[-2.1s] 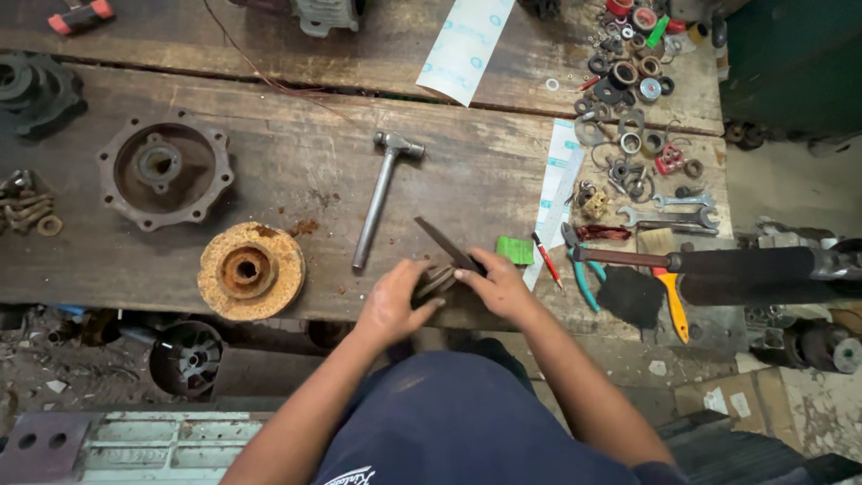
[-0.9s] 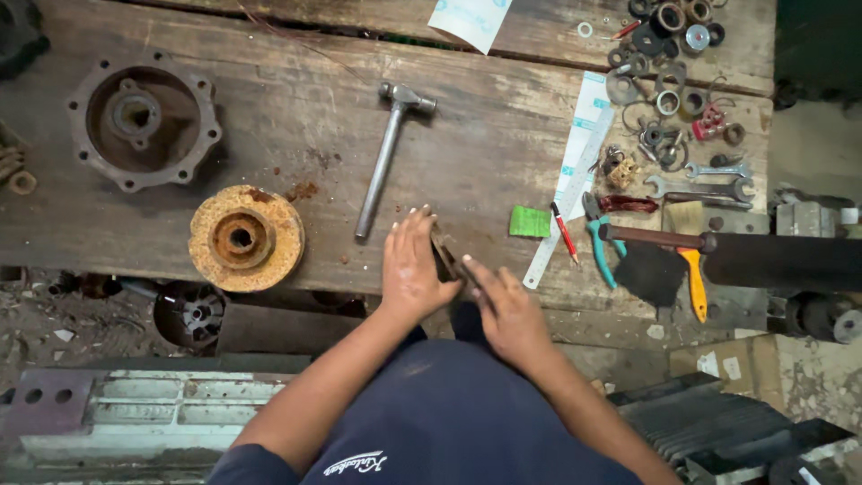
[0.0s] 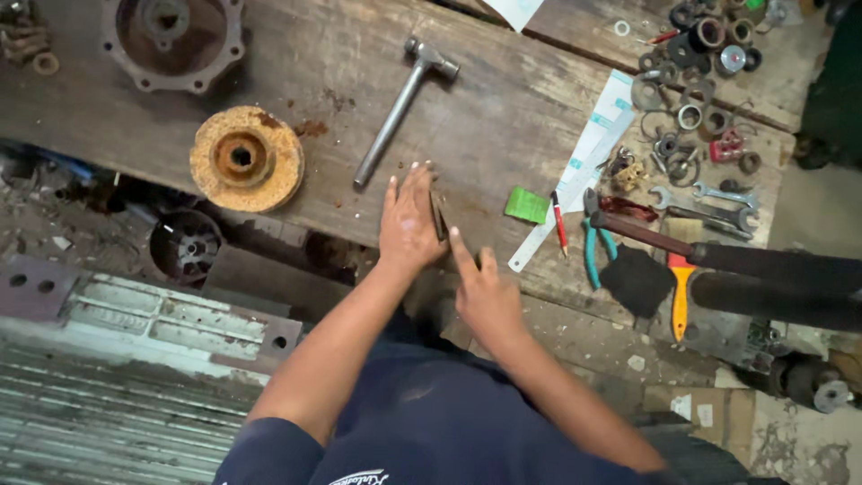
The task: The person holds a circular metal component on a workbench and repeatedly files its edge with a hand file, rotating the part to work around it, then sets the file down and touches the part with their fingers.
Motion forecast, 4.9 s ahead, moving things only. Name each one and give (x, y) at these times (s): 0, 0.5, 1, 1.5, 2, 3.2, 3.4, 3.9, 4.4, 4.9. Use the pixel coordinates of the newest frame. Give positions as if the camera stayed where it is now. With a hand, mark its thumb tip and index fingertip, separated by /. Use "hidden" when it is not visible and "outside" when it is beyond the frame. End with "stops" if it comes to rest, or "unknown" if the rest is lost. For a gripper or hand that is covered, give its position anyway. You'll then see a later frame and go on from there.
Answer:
flat metal hand file: (451, 236) (455, 239) (453, 214) (452, 224) (447, 224) (454, 238) (458, 245) stops
left hand: (448, 213)/(428, 171) (452, 212)/(435, 171) (454, 213)/(431, 167) (451, 215)/(426, 165) (452, 214)/(421, 162) (453, 237)/(430, 176) stops
right hand: (466, 283)/(455, 231) (463, 279)/(462, 233) (466, 267)/(463, 221) (463, 270)/(460, 228) (461, 273)/(455, 228) (470, 282)/(462, 235) (470, 294)/(464, 248) (469, 292)/(460, 239) stops

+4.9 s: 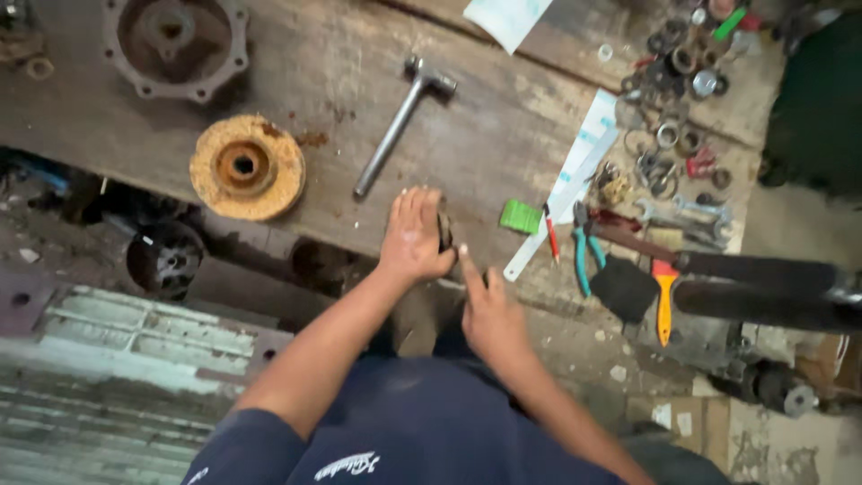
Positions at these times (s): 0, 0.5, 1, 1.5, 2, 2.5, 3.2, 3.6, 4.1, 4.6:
right hand: (472, 290)/(463, 239) (472, 293)/(462, 245) (476, 292)/(464, 240) (477, 292)/(465, 242) (476, 292)/(465, 245) (475, 303)/(472, 258) (470, 284)/(467, 245) (478, 299)/(468, 251) (474, 300)/(462, 253) (467, 298)/(456, 249)

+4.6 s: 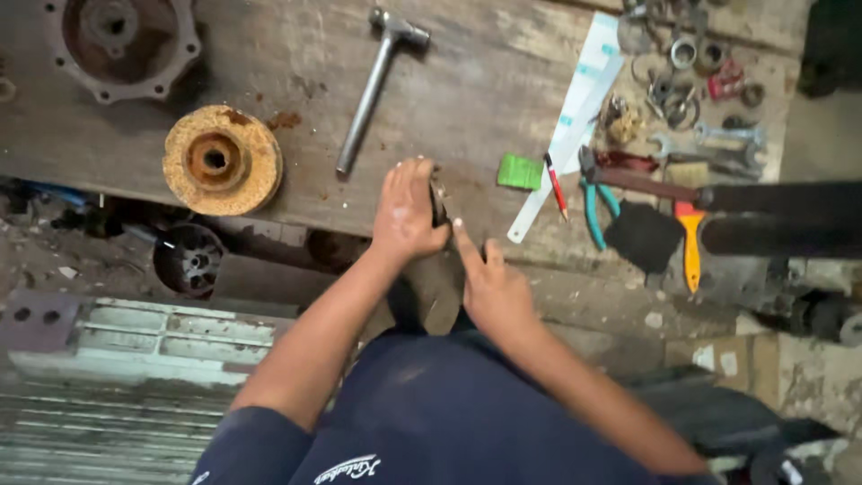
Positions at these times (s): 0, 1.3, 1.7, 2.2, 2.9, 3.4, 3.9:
flat metal hand file: (454, 221) (480, 244) (448, 210) (447, 207) (460, 209) (525, 220) (514, 207)
small round metal component: (436, 202) (415, 195) (431, 194) (431, 193) (433, 191) (419, 191) (434, 203)
left hand: (445, 223)/(426, 163) (438, 223)/(401, 154) (453, 206)/(413, 140) (438, 182)/(420, 145) (449, 195)/(416, 142) (439, 203)/(416, 156) (439, 219)/(431, 165)
right hand: (471, 265)/(452, 215) (475, 251)/(472, 212) (461, 243)/(454, 202) (455, 245)/(450, 205) (472, 244)/(466, 205) (513, 221)/(518, 223) (459, 190)/(485, 195)

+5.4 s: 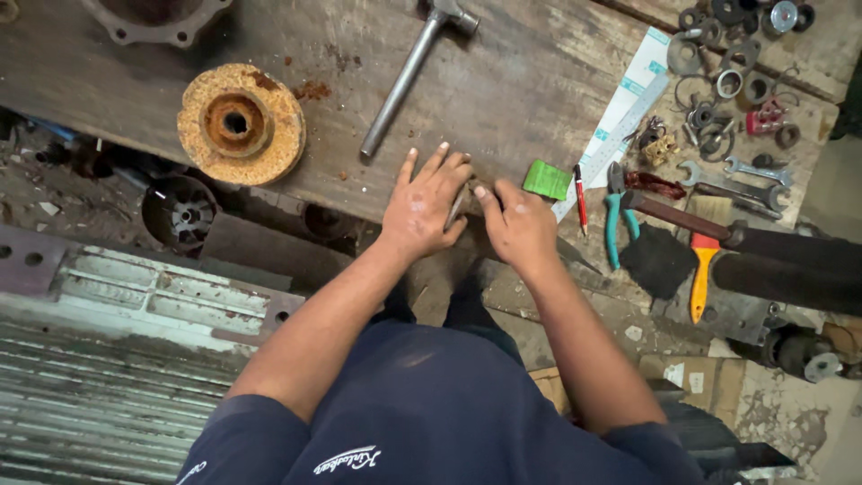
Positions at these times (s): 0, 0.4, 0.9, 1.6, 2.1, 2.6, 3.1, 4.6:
flat metal hand file: (523, 222) (524, 230) (523, 246) (532, 238) (496, 217) (502, 224) (541, 238) (462, 213)
small round metal component: (457, 202) (456, 204) (453, 201) (451, 186) (467, 192) (446, 201) (440, 196) (447, 192)
left hand: (459, 222)/(466, 168) (457, 221)/(467, 170) (452, 210)/(461, 163) (450, 204)/(452, 148) (458, 208)/(457, 162) (453, 228)/(449, 176) (455, 222)/(445, 166) (463, 206)/(447, 153)
right hand: (481, 189)/(498, 202) (476, 194)/(493, 199) (469, 203)/(489, 211) (458, 200)/(481, 207) (457, 206)/(478, 177) (440, 203)/(453, 183) (509, 246)/(509, 238) (459, 256)/(468, 208)

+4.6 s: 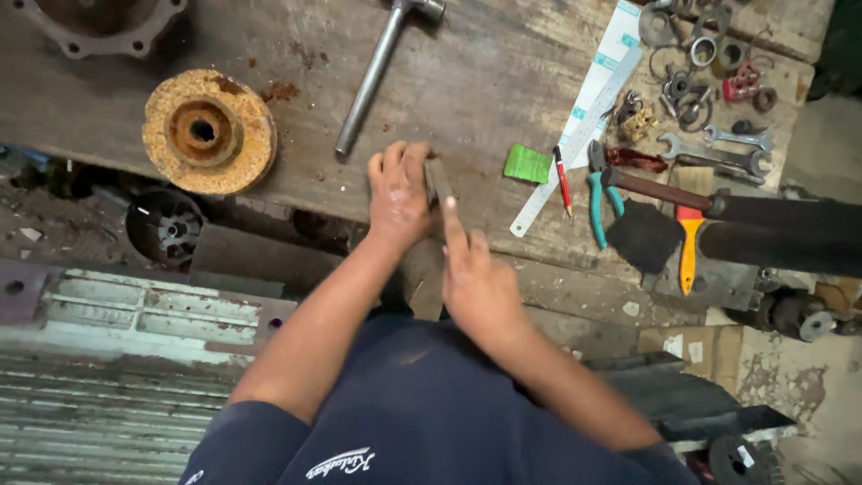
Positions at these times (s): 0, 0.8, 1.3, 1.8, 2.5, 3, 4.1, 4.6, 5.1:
flat metal hand file: (446, 205) (439, 191) (434, 175) (440, 161) (441, 196) (446, 181) (437, 166) (437, 177) (437, 156)
small round metal component: (430, 185) (424, 172) (421, 169) (427, 172) (421, 158) (427, 148) (420, 149) (422, 149) (421, 141)
left hand: (448, 197)/(426, 145) (445, 182)/(422, 128) (441, 179)/(420, 126) (440, 174)/(426, 126) (440, 165)/(420, 116) (438, 144)/(423, 107) (436, 155)/(411, 113) (433, 148)/(412, 108) (439, 151)/(410, 105)
right hand: (446, 248)/(451, 199) (448, 257)/(452, 197) (437, 239)/(446, 191) (436, 222)/(446, 178) (450, 259)/(454, 208) (451, 238)/(457, 187) (440, 225)/(443, 168) (438, 221)/(442, 156) (436, 207)/(445, 155)

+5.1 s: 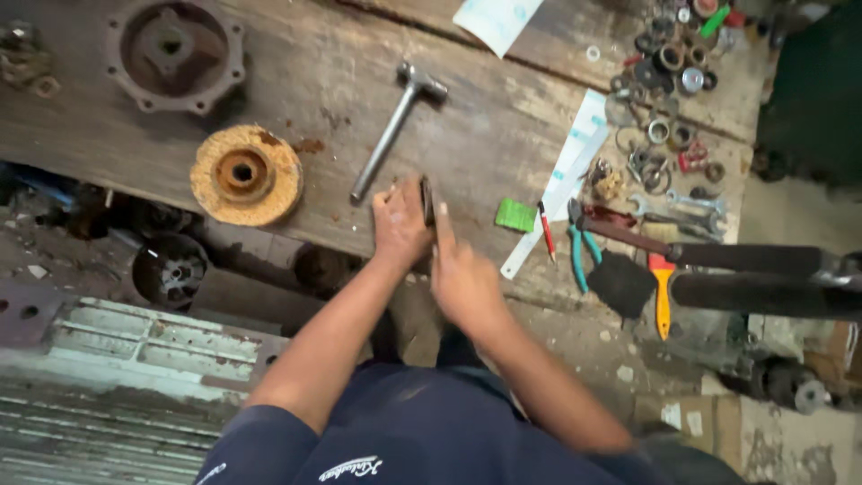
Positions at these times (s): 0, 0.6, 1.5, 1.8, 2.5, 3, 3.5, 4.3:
flat metal hand file: (440, 213) (440, 228) (457, 257) (438, 215) (439, 223) (438, 221) (435, 220) (437, 212)

